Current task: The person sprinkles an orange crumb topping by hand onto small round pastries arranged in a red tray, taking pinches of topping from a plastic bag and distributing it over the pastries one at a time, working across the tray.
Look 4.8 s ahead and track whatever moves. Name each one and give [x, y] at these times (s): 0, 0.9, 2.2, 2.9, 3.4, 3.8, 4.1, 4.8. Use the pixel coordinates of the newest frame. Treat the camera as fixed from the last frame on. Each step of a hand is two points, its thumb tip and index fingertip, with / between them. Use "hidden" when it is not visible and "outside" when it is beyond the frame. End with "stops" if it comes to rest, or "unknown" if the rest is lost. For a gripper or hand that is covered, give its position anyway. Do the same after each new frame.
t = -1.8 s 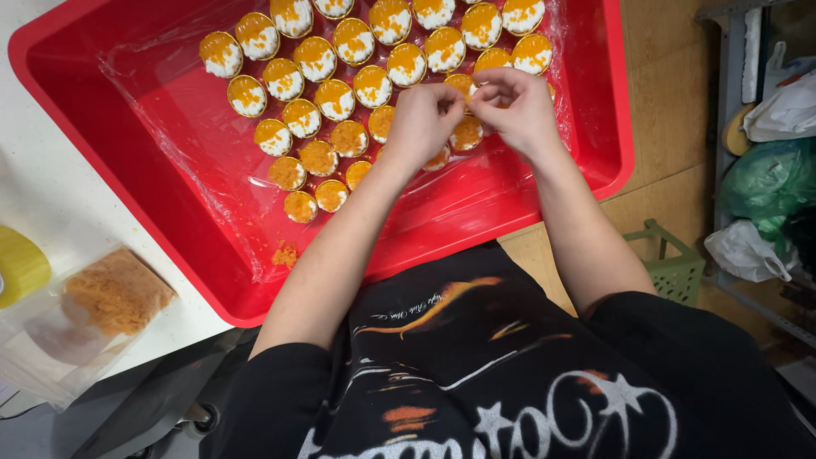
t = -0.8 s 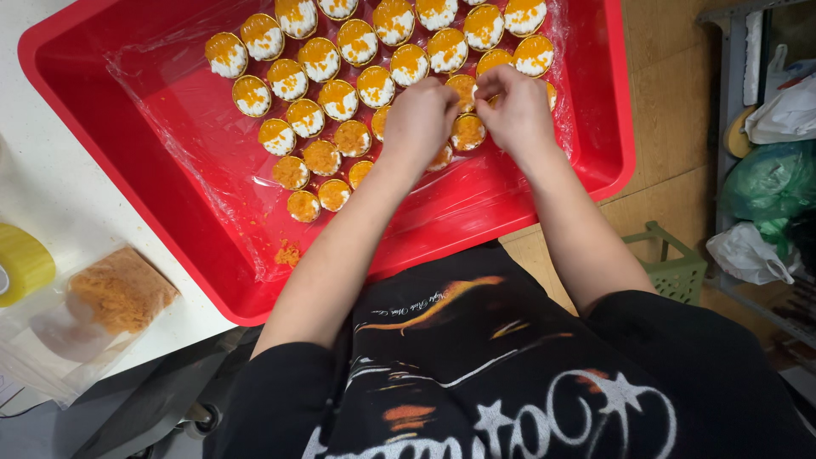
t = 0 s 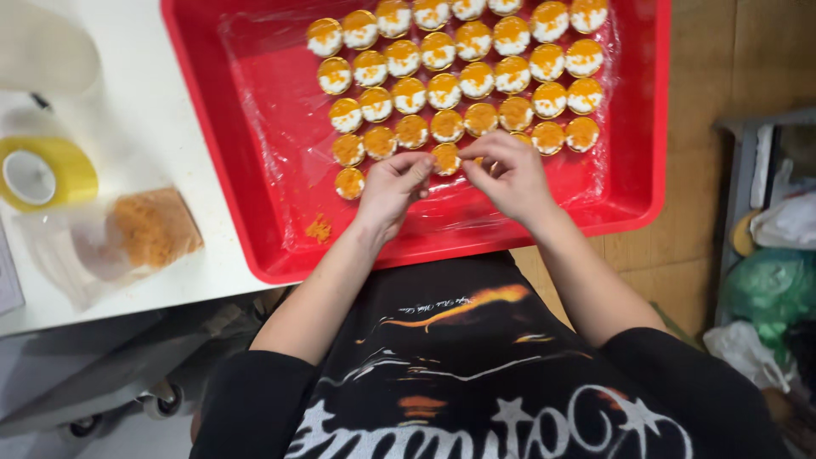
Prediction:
pinch of orange crumb topping: [319, 229] [319, 229] [316, 203] [319, 197] [320, 200] [329, 212] [380, 194] [538, 133]
left hand: [427, 160]/[434, 161] [322, 210]/[318, 197] [310, 213]/[308, 203] [309, 201]/[318, 195] [311, 193]/[315, 194] [319, 208]/[326, 211] [315, 222]/[316, 216] [535, 138]/[535, 137]
right hand: [469, 166]/[465, 157] outside [321, 200]/[324, 201] [328, 181]/[324, 175] [322, 181]/[318, 180] [339, 198]/[335, 200] [384, 196]/[380, 191] [550, 135]/[543, 130]

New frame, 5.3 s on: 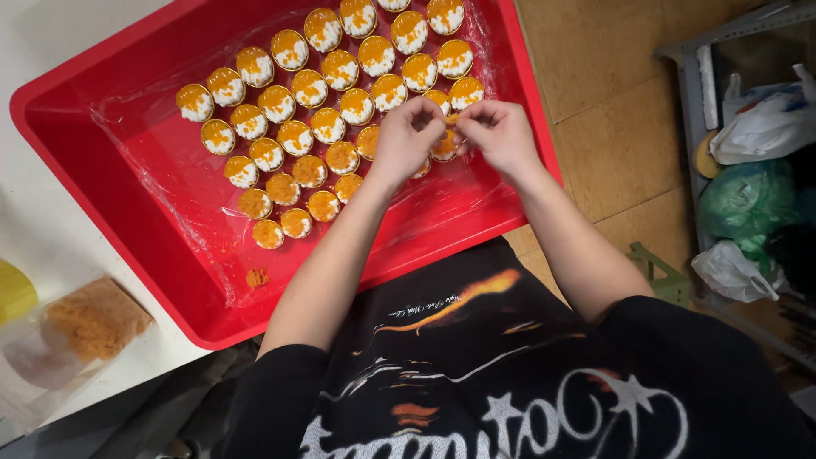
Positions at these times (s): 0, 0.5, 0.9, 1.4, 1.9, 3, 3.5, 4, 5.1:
pinch of orange crumb topping: [451, 121] [450, 122] [451, 116] [443, 105] [273, 268] stops
left hand: [442, 122]/[441, 123] [443, 125]/[439, 126] [436, 110]/[433, 113] [435, 109]/[434, 104] [410, 102]/[418, 90] [241, 227]/[239, 220] [256, 251]/[246, 237] [294, 234]/[282, 227] [264, 239]/[270, 234]
right hand: [460, 121]/[458, 122] [458, 122]/[458, 126] [462, 115]/[463, 118] [451, 111]/[453, 111] [453, 114]/[448, 109] [461, 120]/[448, 106] [303, 278]/[297, 266] [335, 259]/[336, 247] [331, 259]/[333, 254]

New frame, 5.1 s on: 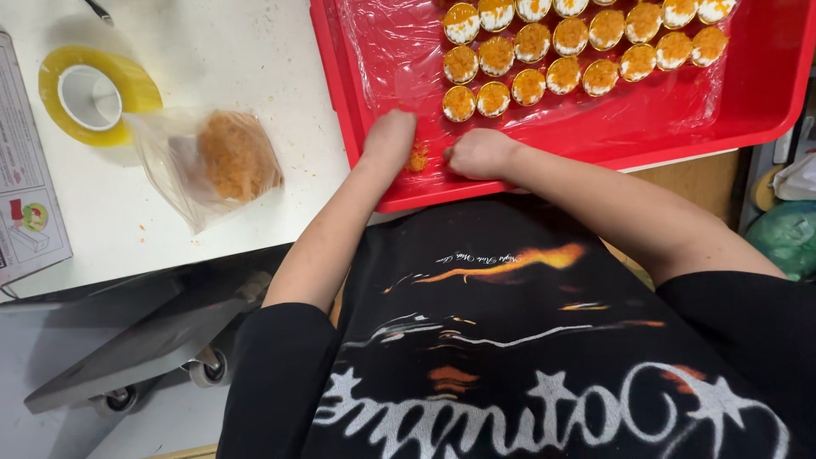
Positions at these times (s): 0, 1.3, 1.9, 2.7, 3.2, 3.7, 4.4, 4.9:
pinch of orange crumb topping: [418, 159] [459, 153] [419, 156] [425, 155] [433, 147] [458, 133] [623, 85] [668, 34]
left hand: [402, 131]/[406, 129] [454, 152]/[455, 146] [419, 145]/[407, 121] [420, 158]/[418, 150] [422, 154]/[419, 143] [460, 144]/[459, 131] [619, 93]/[613, 92] [676, 36]/[666, 36]
right hand: [465, 170]/[467, 166] [467, 147]/[461, 147] [559, 375]/[574, 339] [446, 154]/[445, 144] [449, 143]/[451, 144] [465, 133]/[459, 134] [632, 91]/[631, 85] [678, 35]/[673, 32]

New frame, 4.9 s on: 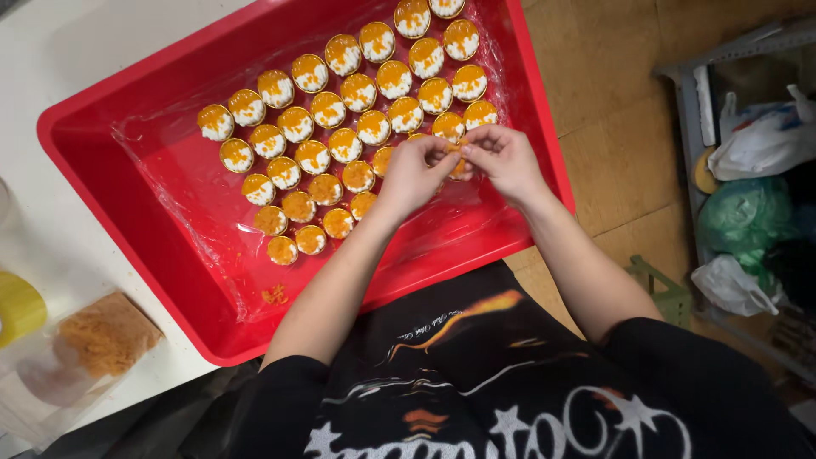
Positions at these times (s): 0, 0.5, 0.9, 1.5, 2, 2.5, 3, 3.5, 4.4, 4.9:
pinch of orange crumb topping: [456, 149] [451, 143] [453, 135] [449, 132] [447, 127] [452, 128] [450, 128] [448, 128] hidden hidden
left hand: [456, 156]/[453, 153] [453, 149]/[444, 152] [450, 141]/[448, 145] [441, 135]/[435, 136] [437, 131]/[437, 115] [446, 135]/[443, 129] [447, 137]/[439, 123] [442, 139]/[442, 131] [280, 218]/[274, 207] [300, 267]/[286, 258]
right hand: [466, 147]/[464, 143] [462, 143]/[463, 136] [460, 137]/[462, 126] [461, 133]/[465, 125] [457, 133]/[459, 122] [468, 136]/[464, 128] [469, 150]/[459, 137] [471, 150]/[460, 139] [486, 151]/[477, 137] [401, 243]/[394, 232]

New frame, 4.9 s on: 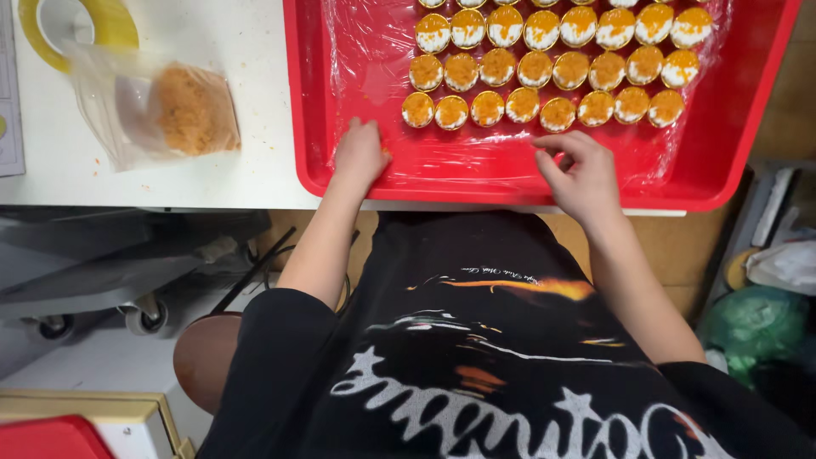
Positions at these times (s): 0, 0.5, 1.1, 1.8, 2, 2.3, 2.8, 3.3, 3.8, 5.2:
pinch of orange crumb topping: hidden [379, 157] [407, 160] [431, 151] [438, 149] [457, 150] [517, 160] [623, 125] [624, 89] hidden
left hand: [383, 156]/[374, 140] [390, 137]/[386, 133] [392, 161]/[393, 162] [406, 156]/[417, 150] [419, 159]/[424, 155] [442, 157]/[448, 157] [518, 151]/[518, 155] [573, 138]/[569, 140] [569, 135]/[565, 137] [590, 119]/[598, 121]
right hand: [539, 155]/[536, 142] [461, 176]/[460, 167] [402, 162]/[404, 162] [437, 152]/[432, 152] [441, 155]/[434, 152] [461, 158]/[457, 155] [543, 153]/[540, 158] [646, 113]/[645, 118] [643, 75]/[643, 78] [705, 129]/[690, 139]

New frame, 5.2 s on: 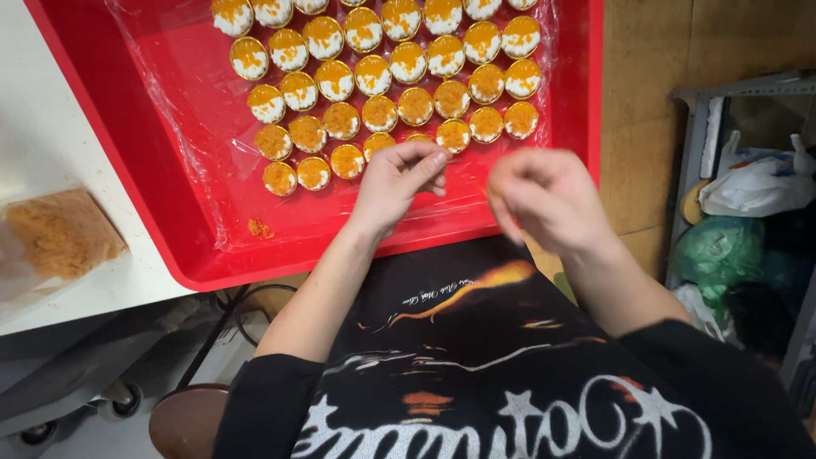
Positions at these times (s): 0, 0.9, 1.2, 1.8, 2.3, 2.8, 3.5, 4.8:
pinch of orange crumb topping: hidden [456, 172] [449, 176] [268, 222] [284, 217] [275, 226] [311, 207] [495, 104]
left hand: [439, 158]/[451, 156] [452, 188]/[456, 178] [425, 198]/[434, 183] [237, 213]/[240, 195] [271, 211]/[273, 205] [279, 230]/[274, 223] [269, 229]/[261, 205] [488, 110]/[488, 111]
right hand: [504, 182]/[496, 192] [466, 199]/[468, 183] [455, 199]/[454, 192] outside [261, 265]/[252, 249] [286, 228]/[290, 219] [322, 204]/[320, 206] [501, 107]/[497, 106]

